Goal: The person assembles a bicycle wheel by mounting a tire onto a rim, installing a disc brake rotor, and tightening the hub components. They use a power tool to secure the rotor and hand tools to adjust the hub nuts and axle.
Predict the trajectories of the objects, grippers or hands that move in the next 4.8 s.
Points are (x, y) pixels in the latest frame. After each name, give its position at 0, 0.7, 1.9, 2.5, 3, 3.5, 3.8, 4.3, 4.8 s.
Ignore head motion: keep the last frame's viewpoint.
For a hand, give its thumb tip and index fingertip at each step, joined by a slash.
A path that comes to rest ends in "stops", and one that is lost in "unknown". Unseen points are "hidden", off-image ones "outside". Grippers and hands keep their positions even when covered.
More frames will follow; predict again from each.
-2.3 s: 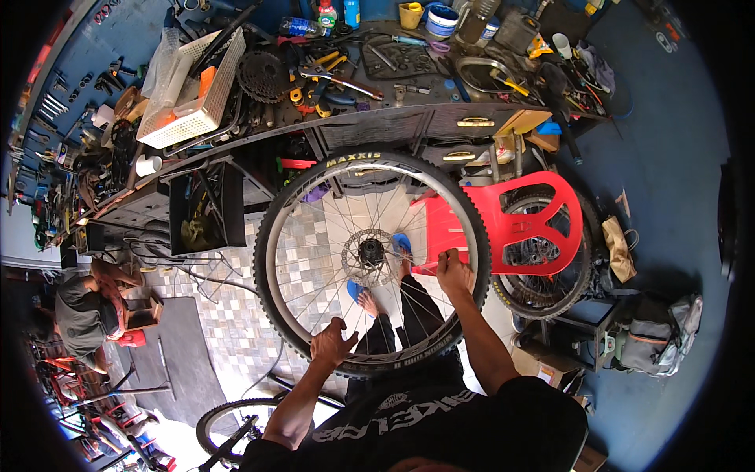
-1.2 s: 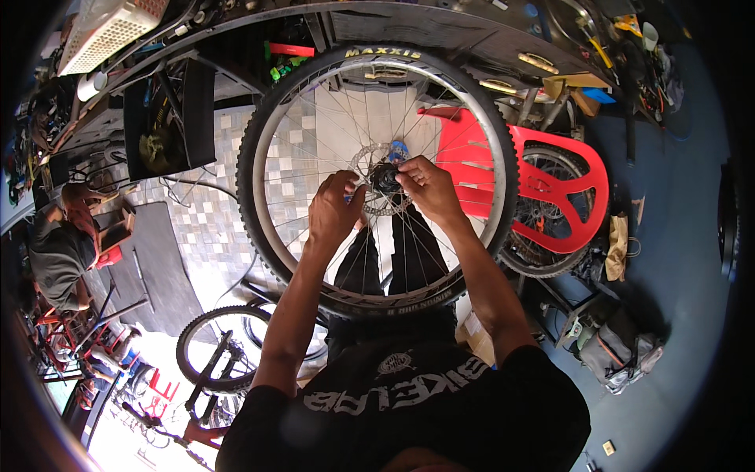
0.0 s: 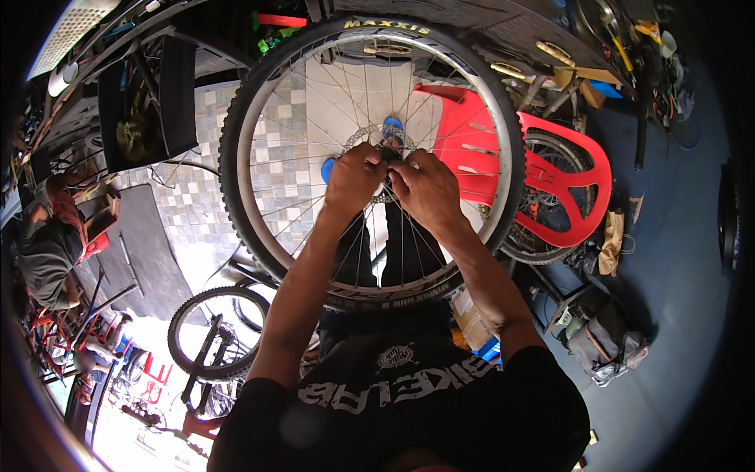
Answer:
small black hub ring: hidden hidden hidden outside outside (527, 3) (521, 16) hidden hidden
left hand: (380, 165)/(376, 159) (339, 159)/(338, 158) (374, 163)/(374, 149) (376, 172)/(376, 161) (364, 165)/(365, 155) (364, 169)/(365, 161) (366, 171)/(367, 162) (215, 152)/(201, 149) (212, 137)/(228, 143)
right hand: (395, 174)/(397, 166) (393, 169)/(398, 162) (460, 57)/(461, 49) outside outside (532, 22)/outside (529, 34)/outside (549, 144)/(545, 137) (510, 142)/(501, 145)

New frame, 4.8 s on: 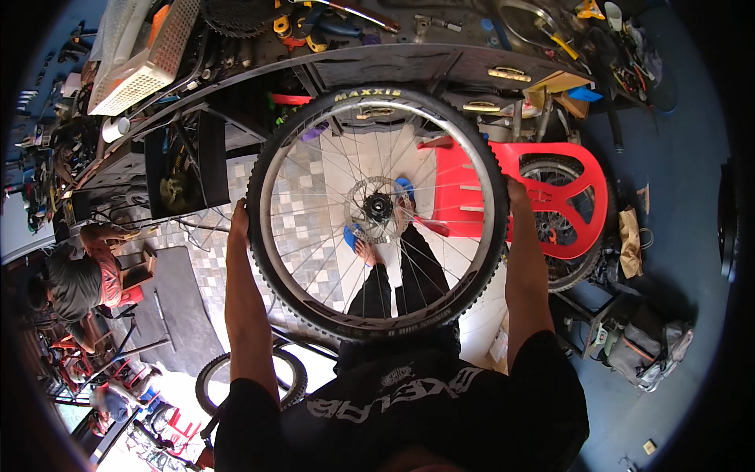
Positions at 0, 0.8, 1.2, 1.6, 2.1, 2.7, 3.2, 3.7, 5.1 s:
bicycle wheel with Maxxis tire and disc rotor: (377, 212) (635, 167) (359, 159) (369, 152) (375, 195) (378, 207) (373, 214) (372, 208) (364, 205)
right hand: (502, 173)/(495, 179) (518, 218)/(493, 213) (503, 165)/(475, 161) (541, 206)/(527, 197) (539, 226)/(528, 219) (528, 242)/(514, 251) (502, 223)/(496, 232) (476, 201)/(477, 193) (392, 212)/(388, 203)

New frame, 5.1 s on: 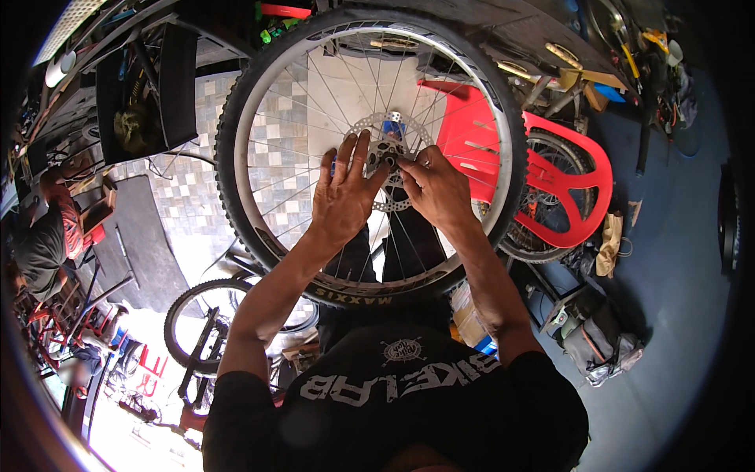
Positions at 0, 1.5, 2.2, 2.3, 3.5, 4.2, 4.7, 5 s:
bicycle wheel with Maxxis tire and disc rotor: (373, 159) (373, 160) (374, 164) (374, 164) (379, 161) (374, 160) outside (375, 103)
small black hub ring: (390, 160) (389, 160) (388, 164) (388, 164) (403, 194) hidden hidden hidden
left hand: (373, 185)/(385, 166) (369, 186)/(393, 164) (366, 190)/(390, 169) (366, 192)/(390, 171) (402, 200)/(402, 188) (205, 136)/(221, 138) unknown
right hand: (405, 173)/(401, 161) (399, 177)/(396, 160) (403, 180)/(396, 164) (403, 182)/(396, 165) (409, 201)/(405, 179) (526, 154)/(516, 146) (617, 203)/(612, 186) (609, 147)/(594, 126)

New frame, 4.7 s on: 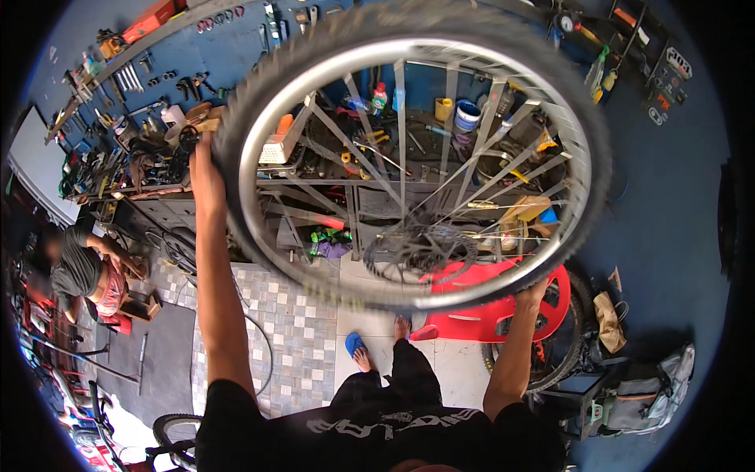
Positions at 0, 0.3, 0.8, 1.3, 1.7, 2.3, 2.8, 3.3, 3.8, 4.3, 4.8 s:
bicycle wheel with Maxxis tire and disc rotor: (410, 163) (364, 220) (387, 275) (377, 316) (375, 314) (374, 305) (373, 302) stops
purple-handled scissors: (458, 138) (458, 138) (458, 138) (458, 138) (458, 138) (458, 138) (460, 133) (429, 254) (403, 307) stops
left hand: (200, 139)/(221, 136) (222, 49)/(234, 41) (281, 236)/(271, 240) (293, 270)/(286, 280) (298, 261)/(284, 271) (305, 262)/(295, 254) (342, 289)/(340, 281) (350, 284)/(349, 276) (354, 297)/(353, 291) (356, 294)/(357, 288) (380, 298)/(374, 287)
right hand: (546, 260)/(533, 252) (517, 232)/(499, 226) (510, 297)/(502, 294) (486, 310)/(483, 308) (481, 315)/(475, 318) (501, 130)/(496, 134) (462, 137)/(467, 134) (433, 257)/(429, 258) (407, 304)/(413, 313) (403, 305)/(408, 313) (402, 305)/(406, 311)

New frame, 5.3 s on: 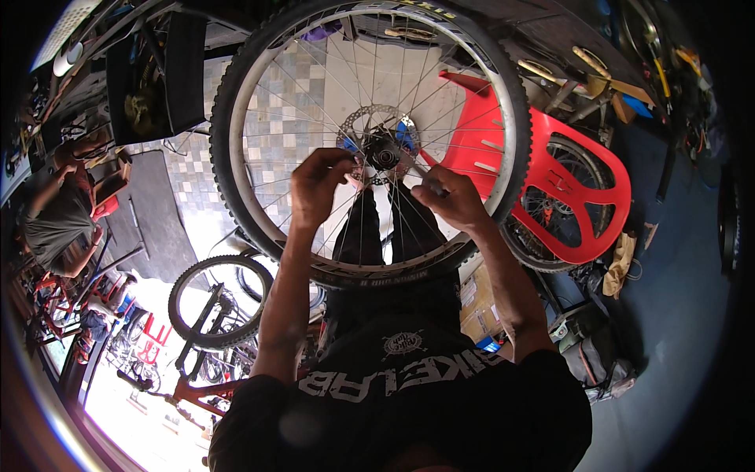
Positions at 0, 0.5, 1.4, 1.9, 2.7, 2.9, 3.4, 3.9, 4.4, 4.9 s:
purple-handled scissors: (429, 183) (409, 177) (427, 150) (407, 144) (400, 133) (397, 134) (421, 151) (392, 134) (434, 128) (434, 149)
left hand: (348, 164)/(347, 153) (366, 174)/(371, 174) (380, 169)/(372, 167) (374, 161)/(368, 151) (382, 178)/(384, 161) (377, 180)/(384, 162) (344, 185)/(343, 175) (351, 192)/(349, 186) (363, 186)/(362, 171) (387, 180)/(385, 163)
right hand: (422, 181)/(426, 187) (433, 122)/(422, 155) (409, 152)/(403, 144) (397, 156)/(401, 153) (391, 153)/(398, 144) (392, 154)/(400, 144) (410, 157)/(417, 148) (388, 158)/(396, 129) (418, 144)/(428, 126) (423, 163)/(430, 150)

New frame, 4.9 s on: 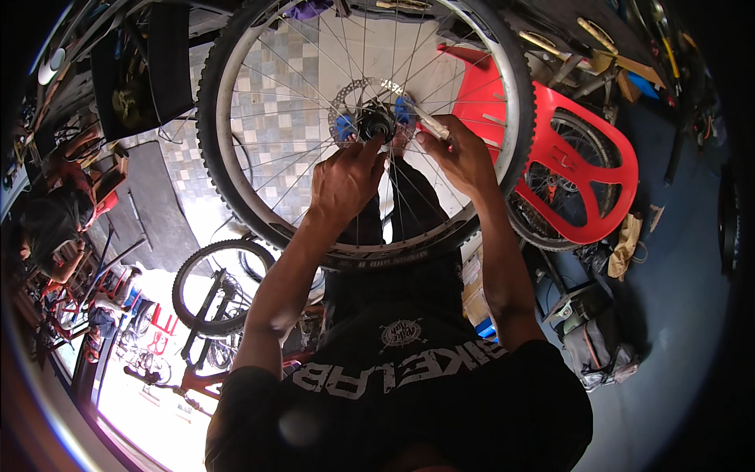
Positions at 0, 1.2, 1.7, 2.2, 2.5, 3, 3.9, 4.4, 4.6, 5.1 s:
purple-handled scissors: (432, 123) (406, 143) (409, 156) (386, 151) (378, 142) (404, 150) (407, 123) (444, 151) (452, 143) (447, 150)
left hand: (383, 156)/(380, 139) (366, 166)/(365, 158) (381, 148)/(379, 137) (313, 127)/(340, 125) (307, 125)/(344, 113) (311, 129)/(328, 121) (379, 134)/(358, 132) (378, 132)/(362, 128) stops
right hand: (420, 137)/(428, 124) (409, 152)/(412, 145) (404, 160)/(403, 149) (366, 171)/(375, 142) (357, 158)/(363, 136) (400, 147)/(401, 140) (392, 132)/(402, 114) (433, 162)/(419, 144) (432, 153)/(415, 137) (410, 153)/(409, 138)

